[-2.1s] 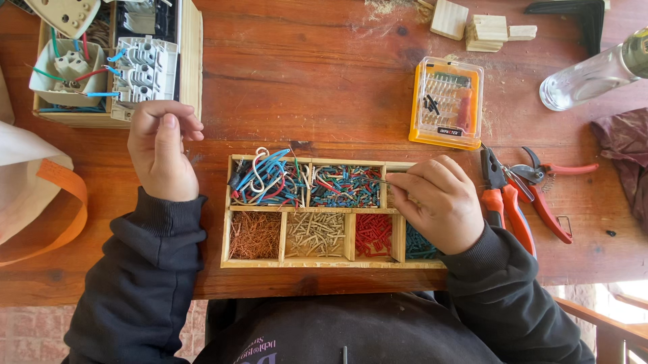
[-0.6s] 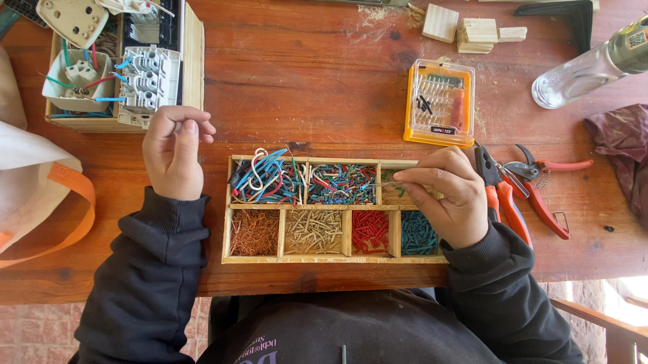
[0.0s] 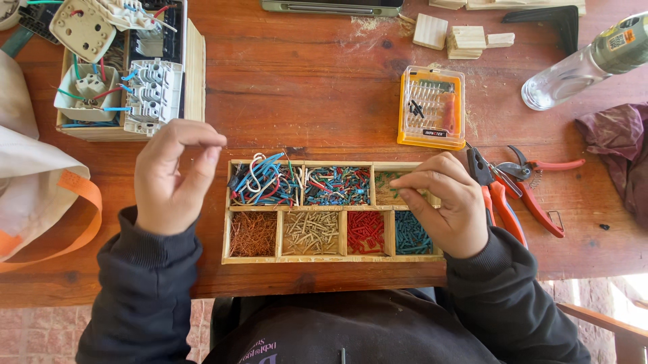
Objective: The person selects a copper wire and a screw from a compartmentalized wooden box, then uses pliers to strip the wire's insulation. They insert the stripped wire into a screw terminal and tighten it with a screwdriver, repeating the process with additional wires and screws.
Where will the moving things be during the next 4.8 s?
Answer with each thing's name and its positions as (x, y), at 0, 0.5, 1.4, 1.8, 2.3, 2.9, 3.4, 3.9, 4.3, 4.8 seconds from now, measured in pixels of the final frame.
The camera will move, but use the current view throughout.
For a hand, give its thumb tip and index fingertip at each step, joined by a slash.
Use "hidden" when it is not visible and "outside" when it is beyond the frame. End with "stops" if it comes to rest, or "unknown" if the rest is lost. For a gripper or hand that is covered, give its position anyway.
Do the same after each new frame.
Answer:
metal tweezers: (393, 189) (321, 222) (281, 235) (291, 235) (286, 239) (272, 243) (269, 242) (292, 226) (278, 238) (267, 237)
tiny blue insulated wire piece: hidden (289, 235) (245, 243) (237, 250) (247, 244) (251, 245) (250, 244) (250, 240) stops
left hand: (203, 142)/(221, 140) (255, 245)/(260, 222) (239, 243)/(233, 243) (232, 242)/(231, 248) (240, 234)/(237, 246) (255, 242)/(247, 248) (255, 242)/(246, 246) (252, 237)/(247, 241) (257, 236)/(251, 240) (259, 238)/(253, 240)
right hand: (399, 186)/(395, 183) (326, 223)/(320, 221) (289, 236)/(278, 228) (294, 242)/(285, 233) (294, 243)/(274, 233) (278, 239)/(268, 235) (277, 234)/(267, 235) (290, 229)/(277, 211) (275, 238)/(268, 229) (273, 238)/(269, 236)

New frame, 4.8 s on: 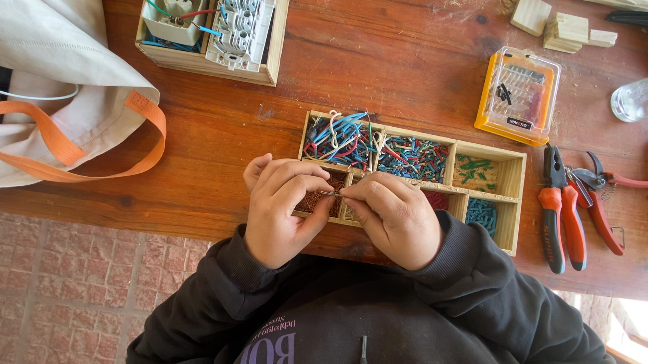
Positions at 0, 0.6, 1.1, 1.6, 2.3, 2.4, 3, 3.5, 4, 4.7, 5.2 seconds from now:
metal tweezers: (342, 194) (352, 192) (357, 196) (360, 199) (511, 238) (513, 239) (493, 252) (454, 227) (447, 211) (417, 185) (398, 182)
orange and grey handled pliers: (559, 198) (559, 198) (559, 198) (559, 198) (559, 198) (559, 198) (559, 198) (559, 198) (554, 201) (505, 255) (480, 249)
tiny blue insulated wire piece: (330, 193) (327, 187) (327, 186) (337, 195) (487, 221) hidden hidden hidden hidden hidden hidden
left hand: (335, 193)/(330, 194) (328, 190)/(325, 189) (325, 189)/(324, 186) (336, 196)/(329, 198) (422, 226)/(423, 221) (431, 230)/(435, 225) (499, 272)/(496, 245) (450, 230)/(454, 220) (447, 201)/(438, 205) (410, 159)/(413, 168) (385, 163)/(391, 172)
right hand: (349, 196)/(344, 194) (351, 195)/(348, 187) (355, 196)/(349, 189) (356, 201)/(354, 194) (502, 237)/(503, 232) (503, 236)/(505, 231) (497, 253)/(486, 249) (526, 225)/(545, 197) (543, 239)/(574, 201) (573, 319)/(492, 274) (545, 307)/(470, 269)

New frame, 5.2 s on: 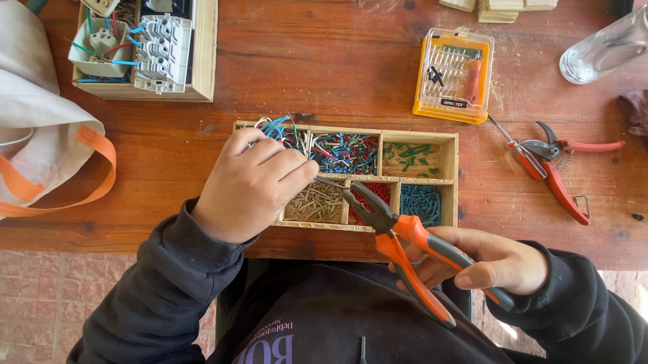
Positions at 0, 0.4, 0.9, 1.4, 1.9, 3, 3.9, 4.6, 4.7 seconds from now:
metal tweezers: (318, 179) (318, 180) (317, 178) (313, 181) (312, 175) (306, 174) (307, 187) (342, 218) (348, 222)
orange and grey handled pliers: (399, 236) (394, 235) (389, 231) (384, 237) (390, 231) (380, 223) (515, 185) (504, 172) (504, 172)
left hand: (301, 163)/(309, 171) (304, 165)/(308, 174) (307, 163)/(304, 173) (308, 165)/(301, 175) (297, 164)/(306, 165) (295, 159)/(301, 164) (290, 172)/(301, 175) (326, 202)/(332, 207) (333, 208)/(338, 209)
right hand: (460, 287)/(402, 256) (448, 283)/(395, 255) (436, 275)/(389, 239) (436, 275)/(375, 253) (446, 283)/(383, 231) (425, 267)/(373, 227) (511, 237)/(524, 230) (442, 220)/(463, 196) (398, 245)/(418, 209)

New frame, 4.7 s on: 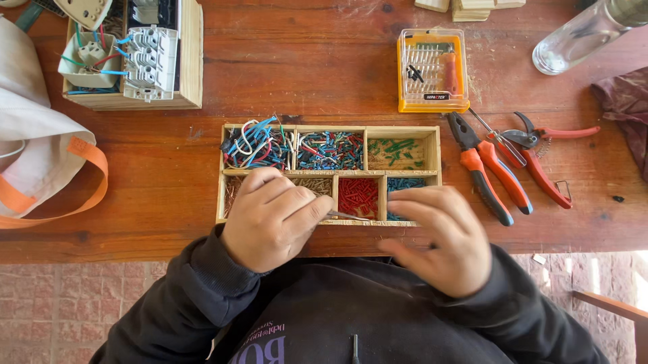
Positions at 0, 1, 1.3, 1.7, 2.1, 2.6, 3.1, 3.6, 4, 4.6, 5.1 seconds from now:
metal tweezers: (334, 213) (334, 205) (339, 215) (353, 213) (354, 210) (352, 211) (350, 219) (360, 219) (345, 211) (374, 197) (422, 199)
left hand: (319, 200)/(324, 202) (327, 205)/(325, 202) (330, 212)/(331, 205) (347, 217)/(356, 216) (345, 213)/(353, 218) (347, 212)/(353, 217) (347, 216)/(354, 207) (344, 220)/(353, 206) (339, 212)/(342, 205) (349, 203)/(353, 187) (328, 200)/(324, 198)
right hand: (385, 235)/(401, 198) (360, 213)/(354, 209) (341, 237)/(345, 208) (363, 221)/(337, 213) (376, 210)/(336, 211) (376, 203)/(342, 212) (363, 228)/(351, 219) (372, 226)/(354, 219) (355, 215)/(343, 207) (368, 201)/(365, 180) (396, 208)/(394, 201)

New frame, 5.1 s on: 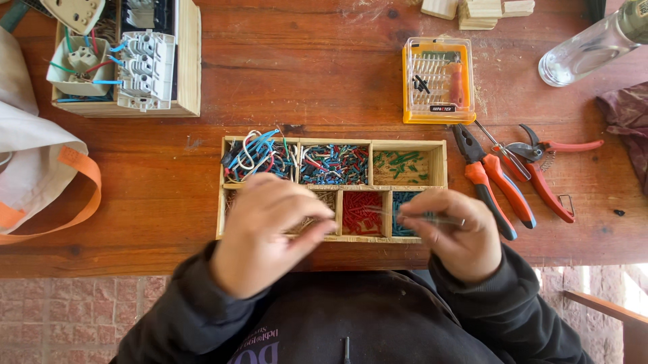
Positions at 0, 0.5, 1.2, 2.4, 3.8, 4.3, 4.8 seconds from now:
metal tweezers: (430, 219) (408, 173) (381, 170) (403, 174) (296, 206) (287, 217) (269, 212)
left hand: (335, 224)/(332, 223) (144, 102)/(166, 105) (204, 124)/(225, 135) (214, 145)/(236, 146) (241, 203)/(232, 203) (239, 208)/(230, 210) (248, 210)/(241, 209)
right hand: (403, 228)/(402, 220) (402, 170)/(403, 166) (370, 167)/(370, 167) (392, 177)/(395, 174) (307, 208)/(307, 199) (282, 225)/(273, 212) (281, 209)/(268, 205)

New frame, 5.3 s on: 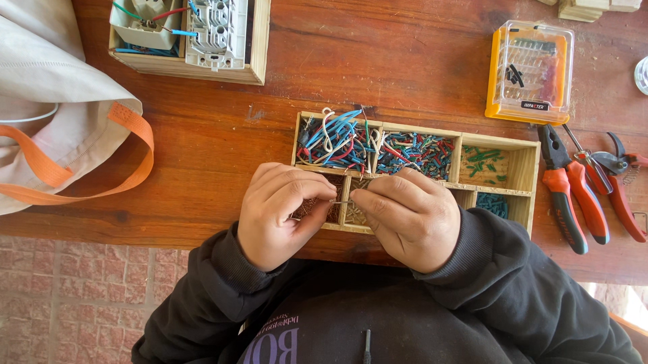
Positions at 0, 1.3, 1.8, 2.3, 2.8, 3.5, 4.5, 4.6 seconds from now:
metal tweezers: (350, 202) (349, 192) (343, 189) (346, 189) (347, 195) (348, 197) hidden hidden
short thin copper wire piece: (334, 202) (338, 192) (336, 188) (340, 187) (337, 194) (335, 194) hidden hidden
left hand: (329, 191)/(331, 195) (331, 186)/(335, 190) (324, 179)/(328, 187) (331, 177)/(335, 187) (329, 183)/(327, 194) (338, 188)/(330, 193) (331, 192)/(332, 205) (332, 192)/(333, 204)
right hand: (368, 203)/(352, 195) (362, 194)/(352, 189) (369, 196)/(347, 187) (365, 194)/(348, 188) (363, 195)/(352, 192) (357, 199)/(351, 196) (361, 214)/(345, 205) (362, 212)/(349, 211)

